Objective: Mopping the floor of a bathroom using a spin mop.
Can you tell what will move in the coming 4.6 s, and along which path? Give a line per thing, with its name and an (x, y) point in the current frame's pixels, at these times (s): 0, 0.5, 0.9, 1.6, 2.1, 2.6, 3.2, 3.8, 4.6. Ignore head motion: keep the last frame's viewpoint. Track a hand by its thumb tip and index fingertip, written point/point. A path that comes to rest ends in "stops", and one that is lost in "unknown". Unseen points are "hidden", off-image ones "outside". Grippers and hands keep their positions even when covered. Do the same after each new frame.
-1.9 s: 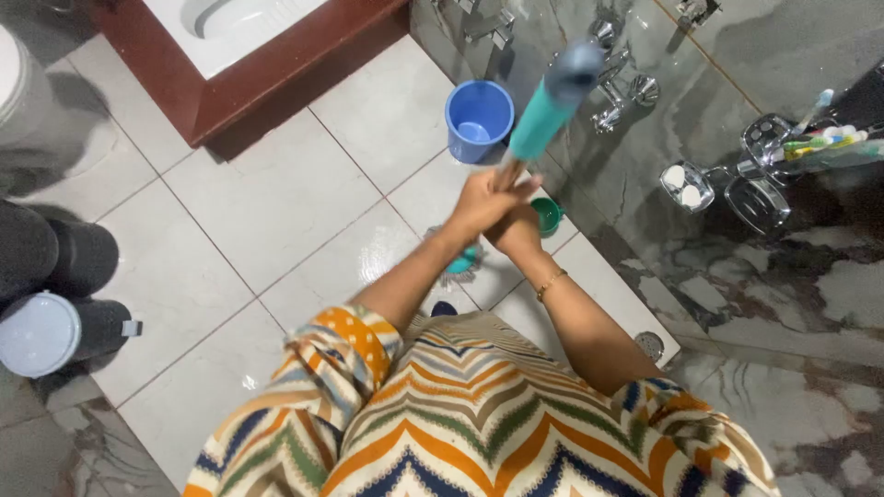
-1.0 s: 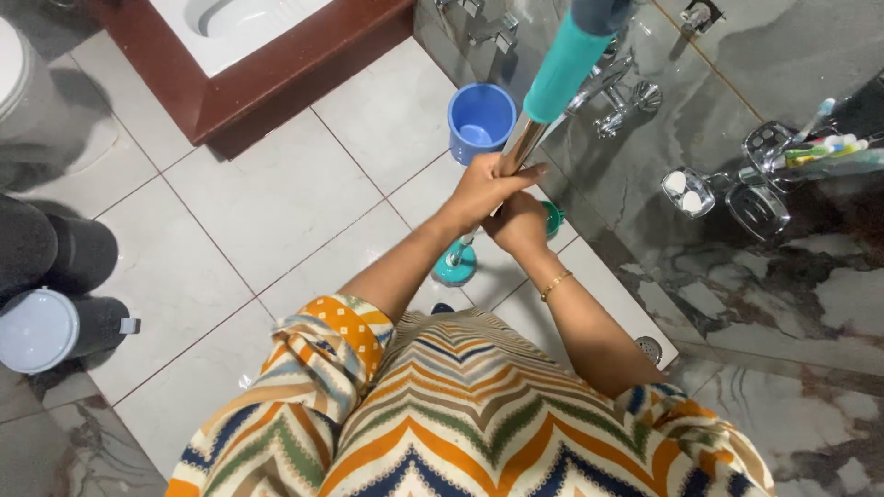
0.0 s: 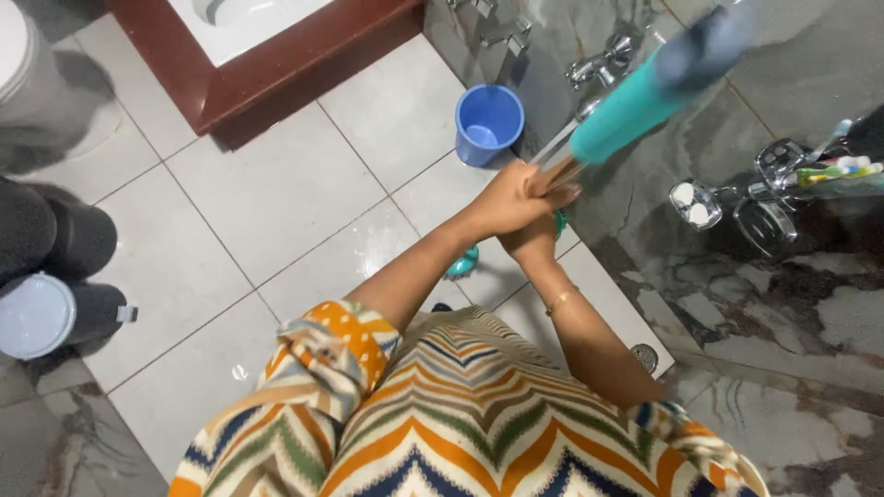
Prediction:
teal spin mop: (536, 184) (527, 186) (539, 168) (482, 229) (440, 193) (460, 191) (464, 187) (470, 189) (460, 200)
left hand: (576, 196)/(560, 201) (559, 197)/(549, 196) (583, 172)/(559, 184) (506, 241)/(515, 233) (468, 192)/(455, 203) (498, 183)/(487, 196) (498, 172)/(492, 185) (503, 174)/(496, 189) (490, 190)/(482, 203)
right hand: (497, 211)/(509, 190) (494, 208)/(504, 185) (502, 197)/(516, 176) (478, 238)/(485, 223) (530, 212)/(524, 213) (602, 140)/(590, 155) (609, 122)/(596, 134) (615, 134)/(598, 132) (495, 201)/(486, 208)

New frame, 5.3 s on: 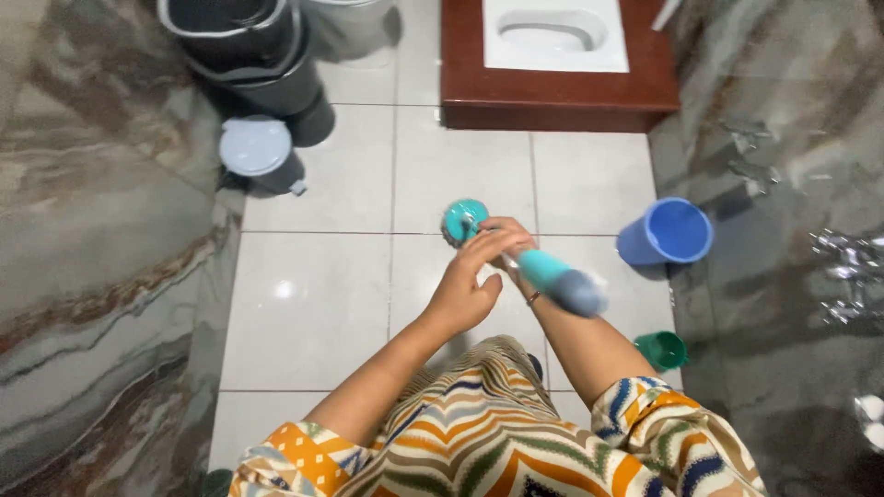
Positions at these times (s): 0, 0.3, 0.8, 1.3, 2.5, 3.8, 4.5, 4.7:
teal spin mop: (503, 251) (431, 257) (362, 194) (348, 109) (318, 134) (347, 114) (375, 142) (360, 166)
left hand: (503, 273)/(516, 245) (435, 256)/(449, 271) (379, 208)/(381, 213) (352, 100)/(355, 106) (314, 142)/(319, 135) (341, 131)/(348, 140) (357, 156)/(350, 149) (318, 169)/(323, 157)
right hand: (485, 217)/(486, 222) (436, 248)/(428, 260) (359, 193)/(364, 197) (351, 122)/(354, 126) (330, 132)/(332, 139) (345, 136)/(362, 128) (364, 147)/(371, 145) (348, 177)/(356, 171)

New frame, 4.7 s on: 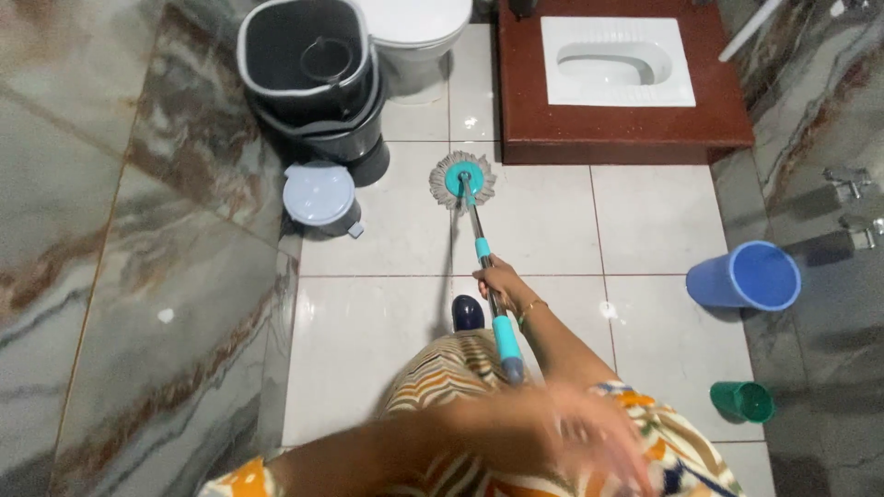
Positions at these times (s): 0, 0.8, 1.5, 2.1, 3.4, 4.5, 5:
teal spin mop: (485, 260) (454, 310) (452, 379) outside (577, 430) (463, 243) (455, 201)
left hand: (547, 346)/(542, 324) (400, 427)/(401, 423) (479, 447)/(485, 454) outside outside (472, 303)/(462, 284) (469, 253)/(457, 234)
right hand: (474, 272)/(479, 264) (451, 310)/(449, 305) (447, 403)/(449, 381) outside (560, 430)/(563, 428) (448, 259)/(454, 253) (449, 211)/(466, 207)

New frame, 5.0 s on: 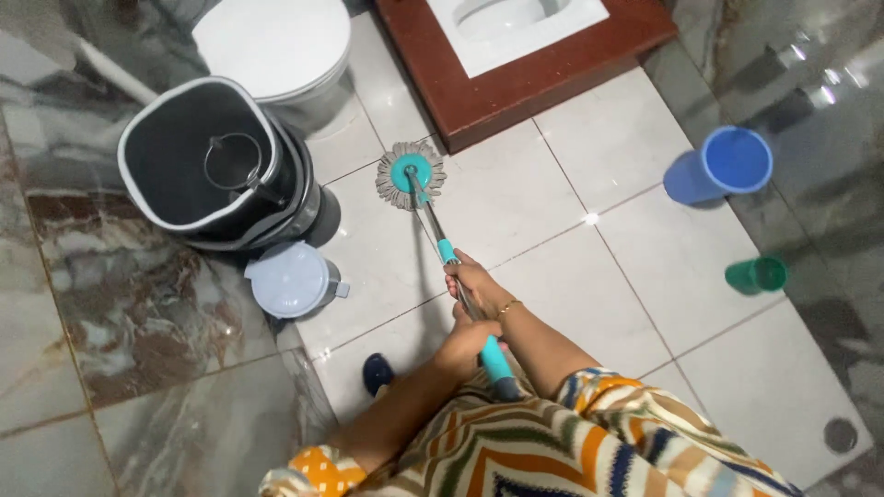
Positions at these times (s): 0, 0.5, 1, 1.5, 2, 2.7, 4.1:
teal spin mop: (450, 262) (460, 313) (521, 232) (593, 165) (634, 82) (632, 78) (442, 271)
left hand: (501, 327)/(473, 301) (459, 405)/(451, 361) (505, 283)/(505, 277) (590, 202)/(588, 184) (641, 106)/(634, 100) (612, 99)/(615, 101) (412, 205)/(418, 222)
right hand: (447, 269)/(457, 250) (457, 311)/(468, 304) (511, 233)/(512, 233) (577, 170)/(578, 171) (624, 93)/(622, 97) (621, 92)/(630, 106) (438, 279)/(437, 287)

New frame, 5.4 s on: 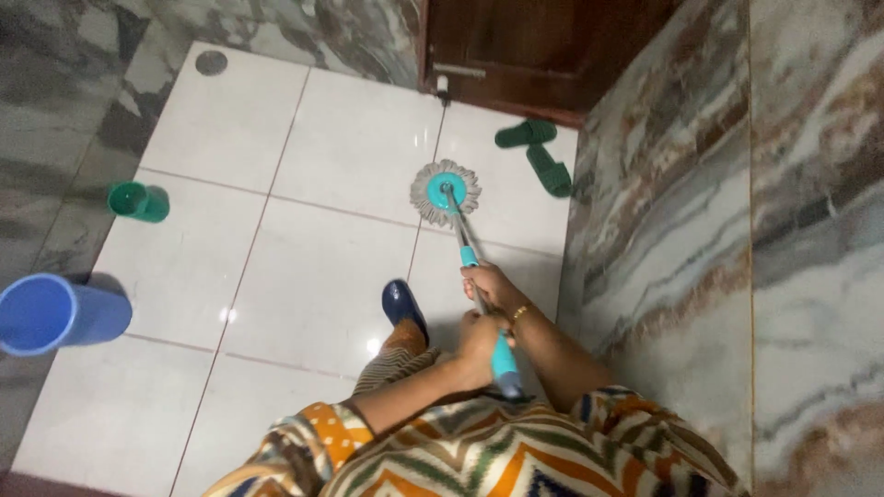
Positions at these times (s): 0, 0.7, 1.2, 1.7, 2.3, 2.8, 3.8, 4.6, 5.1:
teal spin mop: (472, 268) (435, 133) (416, 125) (398, 235) (332, 285) (195, 237) (327, 306) (244, 419) (111, 474)
left hand: (504, 324)/(505, 322) (449, 159)/(453, 165) (468, 130)/(463, 131) (462, 221)/(458, 224) (393, 274)/(383, 273) (245, 216)/(240, 228) (384, 288)/(380, 290) (288, 383)/(287, 384) (138, 453)/(146, 450)
right hand: (462, 269)/(467, 270) (421, 157)/(428, 155) (405, 152)/(409, 145) (397, 258)/(391, 249) (337, 301)/(332, 293) (214, 256)/(213, 250) (341, 322)/(333, 312) (266, 425)/(254, 419) (140, 464)/(144, 463)

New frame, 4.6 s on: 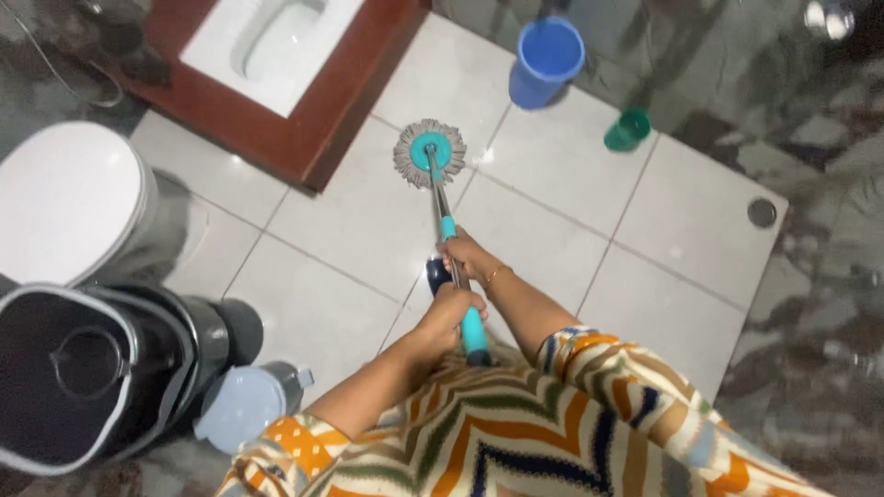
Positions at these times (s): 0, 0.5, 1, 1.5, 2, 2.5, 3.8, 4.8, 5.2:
teal spin mop: (450, 237) (440, 133) (433, 217) (479, 332) (629, 417) (721, 462) (475, 349) (462, 419) outside
left hand: (479, 299)/(475, 290) (459, 170)/(457, 170) (448, 288)/(444, 257) (471, 426)/(476, 375) outside/(620, 463) outside/(707, 490) (488, 443)/(488, 434) (547, 448)/(535, 440) outside
right hand: (434, 244)/(440, 232) (435, 144)/(433, 143) (434, 220)/(449, 213) (479, 325)/(490, 317) (613, 401)/(611, 395) (694, 444)/(691, 444) (468, 335)/(467, 340) (467, 424)/(449, 387) outside/(487, 478)

